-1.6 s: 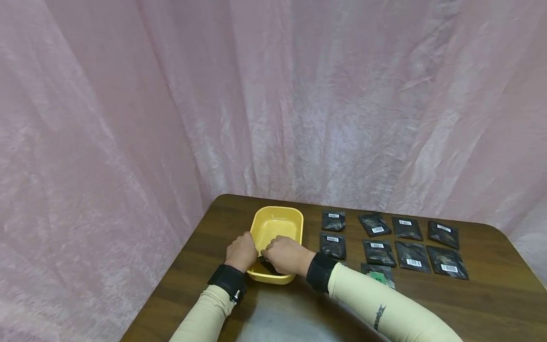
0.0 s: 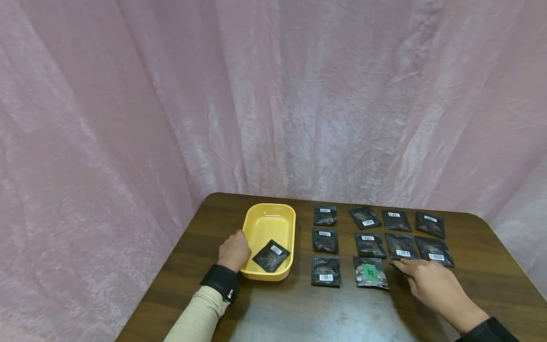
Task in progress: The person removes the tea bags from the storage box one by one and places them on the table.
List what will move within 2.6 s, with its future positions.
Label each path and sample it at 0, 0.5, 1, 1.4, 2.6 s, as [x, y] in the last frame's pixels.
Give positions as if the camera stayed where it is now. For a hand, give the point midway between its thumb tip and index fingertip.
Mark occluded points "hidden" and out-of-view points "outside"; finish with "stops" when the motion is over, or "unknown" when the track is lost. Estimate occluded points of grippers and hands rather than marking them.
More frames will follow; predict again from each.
black tea bag packet with barcode: [399, 264] [401, 276] [404, 278] [405, 278] hidden
right hand: [397, 269] [400, 282] [390, 283] [391, 282] [321, 231]

